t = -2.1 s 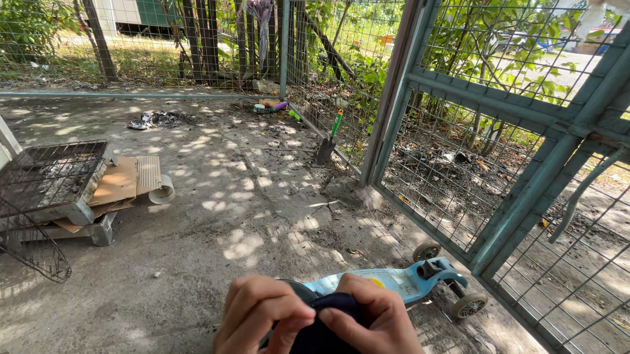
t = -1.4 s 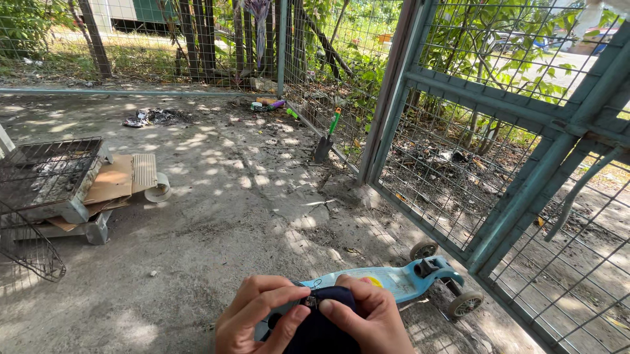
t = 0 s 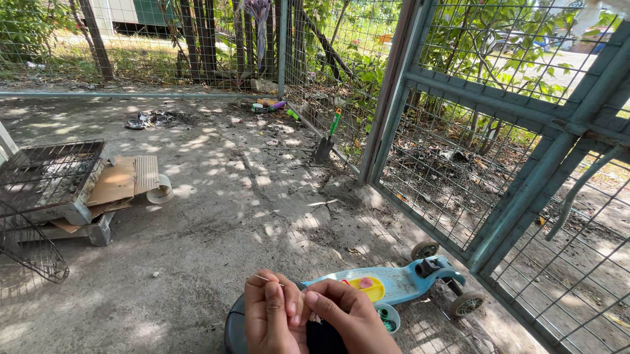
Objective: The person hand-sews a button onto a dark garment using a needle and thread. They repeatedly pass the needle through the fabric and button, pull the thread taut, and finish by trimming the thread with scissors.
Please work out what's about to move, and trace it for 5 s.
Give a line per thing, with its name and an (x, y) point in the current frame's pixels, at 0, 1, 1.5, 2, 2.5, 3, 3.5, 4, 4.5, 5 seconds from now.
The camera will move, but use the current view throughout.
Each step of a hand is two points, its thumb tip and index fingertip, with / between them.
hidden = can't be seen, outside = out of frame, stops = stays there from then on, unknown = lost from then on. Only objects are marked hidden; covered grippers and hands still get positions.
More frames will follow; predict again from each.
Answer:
dark navy garment: (323, 338) (303, 322) (298, 321) (306, 325) (306, 329) (307, 324) (312, 324) (309, 325) (306, 322) (305, 317)
sewing needle with thread: (266, 279) (273, 214) (247, 203) (273, 258) (302, 278) (305, 264) (311, 260) (313, 256) (230, 163) (254, 183)
left hand: (271, 283)/(276, 278) (276, 221)/(283, 231) (248, 209)/(253, 219) (270, 265)/(269, 260) (293, 275)/(289, 274) (299, 265)/(306, 267) (302, 264)/(309, 264) (308, 256)/(312, 260) (230, 162)/(234, 167) (254, 209)/(257, 211)
right hand: (313, 296)/(304, 298) (325, 281)/(315, 272) (299, 292)/(299, 250) (316, 274)/(316, 257) (307, 287)/(312, 261) (318, 272)/(316, 260) (320, 259)/(316, 256) (322, 250)/(313, 249) (319, 304)/(308, 265) (314, 282)/(310, 269)

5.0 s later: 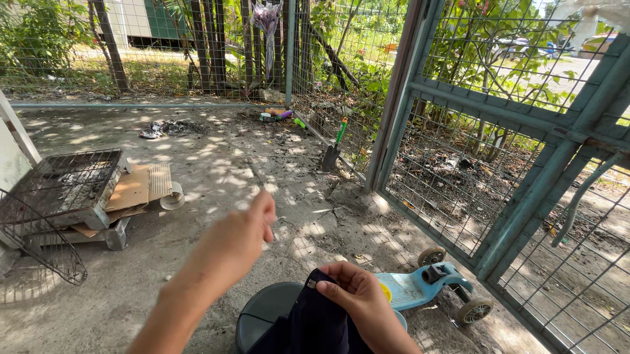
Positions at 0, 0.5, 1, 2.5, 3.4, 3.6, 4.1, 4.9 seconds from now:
dark navy garment: (313, 321) (304, 328) (307, 333) (331, 349) (330, 346) (326, 345) (325, 351) (330, 347)
sewing needle with thread: (264, 189) (262, 210) (252, 213) (317, 330) (322, 327) (321, 320) (323, 330) (323, 324)
left hand: (264, 215)/(267, 216) (262, 211)/(264, 222) (253, 212)/(253, 223) (301, 327)/(304, 327) (311, 328)/(297, 302) (309, 320)/(296, 303) (312, 326)/(293, 307) (314, 333)/(313, 312)
right hand: (322, 286)/(318, 273) (307, 301)/(303, 289) (315, 313)/(310, 309) (343, 324)/(334, 324) (336, 318)/(344, 314) (339, 317)/(340, 311) (344, 346)/(340, 337) (343, 334)/(342, 324)

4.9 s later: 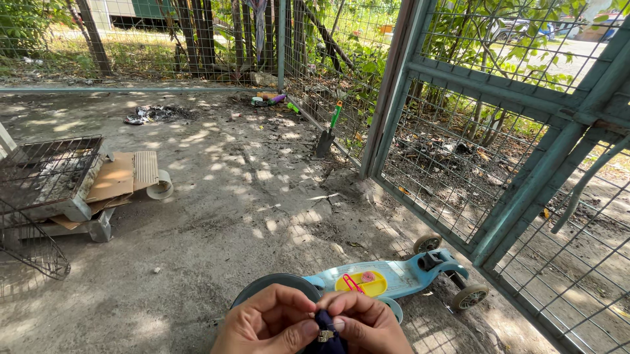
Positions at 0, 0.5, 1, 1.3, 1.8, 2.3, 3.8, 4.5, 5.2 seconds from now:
dark navy garment: (325, 338) (313, 321) (302, 319) (301, 321) (314, 323) (317, 328) (300, 330) stops
sewing needle with thread: (317, 317) (307, 272) (301, 263) (320, 258) (325, 268) (337, 248) (312, 252) (309, 256) (291, 264)
left hand: (308, 326)/(307, 304) (303, 283)/(300, 272) (291, 270)/(290, 264) (284, 290)/(275, 279) (317, 278)/(312, 284) (286, 288)/(288, 243) (266, 272)/(284, 231) (267, 252)/(267, 231) (256, 264)/(248, 271)
right hand: (338, 325)/(337, 315) (329, 282)/(324, 274) (309, 266)/(306, 265) (328, 262)/(321, 258) (329, 271)/(328, 272) (343, 248)/(331, 255) (318, 256)/(311, 260) (314, 257)/(308, 265) (297, 266)/(292, 267)

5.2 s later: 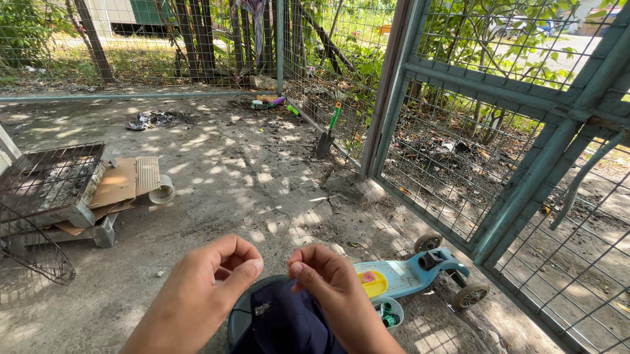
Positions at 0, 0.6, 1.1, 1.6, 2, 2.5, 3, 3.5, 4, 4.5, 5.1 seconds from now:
dark navy garment: (287, 323) (287, 323) (287, 323) (287, 323) (287, 323) (287, 323) (305, 319) (307, 318) (306, 328) (312, 332) (322, 325)
sewing needle with thread: (291, 265) (275, 262) (281, 275) (291, 266) (298, 239) (266, 235) (237, 224) (255, 239) (264, 240) (281, 228) (279, 241)
left hand: (256, 266)/(249, 272) (261, 268)/(264, 267) (273, 281)/(271, 276) (274, 290)/(276, 295) (277, 269)/(273, 245) (258, 234)/(271, 238) (229, 234)/(230, 247) (250, 248)/(257, 257) (263, 244)/(262, 249) (279, 231)/(271, 231) (278, 241)/(272, 244)
right hand: (297, 267)/(292, 268) (280, 282)/(282, 260) (287, 274)/(292, 250) (295, 268)/(287, 257) (308, 242)/(302, 239) (307, 263)/(293, 233) (302, 278)/(296, 286) (310, 271)/(309, 281) (306, 298)/(302, 300) (309, 314)/(305, 319) (302, 333)/(305, 337)

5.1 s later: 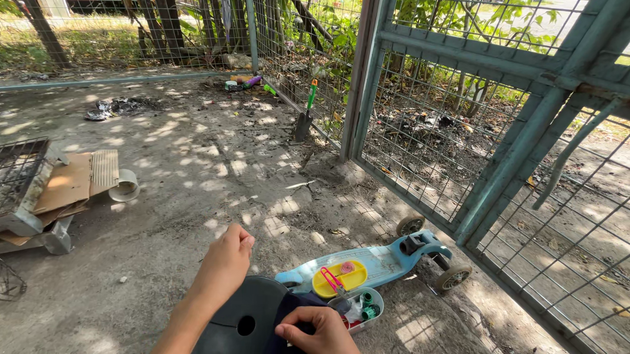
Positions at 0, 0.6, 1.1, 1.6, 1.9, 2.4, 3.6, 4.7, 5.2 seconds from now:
dark navy garment: (295, 326) (281, 332) outside (324, 350) (287, 343) (294, 336) (251, 349) outside outside
sewing needle with thread: (252, 235) hidden hidden hidden hidden hidden hidden hidden (325, 287)
pink thread snips: (333, 281) (333, 281) (333, 281) (341, 287) (330, 256) (247, 312) (296, 323) (285, 309) (287, 308)
left hand: (251, 235)/(244, 239) (222, 275)/(210, 278) (337, 277)/(339, 278) (339, 283)/(342, 288) (321, 270)/(319, 262) (245, 336)/(245, 318) outside/(291, 350) (295, 340)/(286, 329) (298, 335)/(288, 330)
right hand: (282, 329)/(285, 331) (284, 307)/(287, 303) (283, 305)/(283, 304) (288, 316)/(287, 306) (294, 299)/(292, 300) (317, 283)/(311, 286) (317, 288)/(314, 284) (324, 290)/(321, 289) (334, 294)/(328, 294)

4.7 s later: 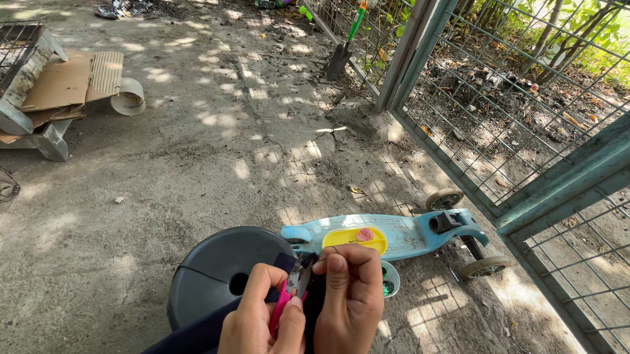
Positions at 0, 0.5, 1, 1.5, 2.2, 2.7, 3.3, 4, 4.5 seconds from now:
dark navy garment: (226, 325) (225, 325) (289, 298) stops
sewing needle with thread: hidden (338, 256) (346, 222) (352, 192) (383, 203) (354, 235) (358, 248) hidden hidden
pink thread snips: (288, 297) (293, 297) (264, 266) (221, 246) (212, 253) (208, 253) (284, 225) hidden hidden
left hand: (294, 303)/(285, 289) (297, 297)/(288, 290) (273, 271)/(255, 257) (235, 248)/(224, 251) (225, 255)/(209, 258) (222, 257)/(207, 261) (285, 235)/(289, 220) (335, 251)/(335, 242) (271, 226)/(272, 213)
right hand: (335, 258)/(332, 256) (348, 266)/(340, 264) (330, 246)/(323, 250) (356, 202)/(350, 201) (388, 205)/(383, 207) (355, 235)/(358, 233) (365, 250)/(365, 238) (357, 262)/(358, 252) (305, 245)/(306, 238)

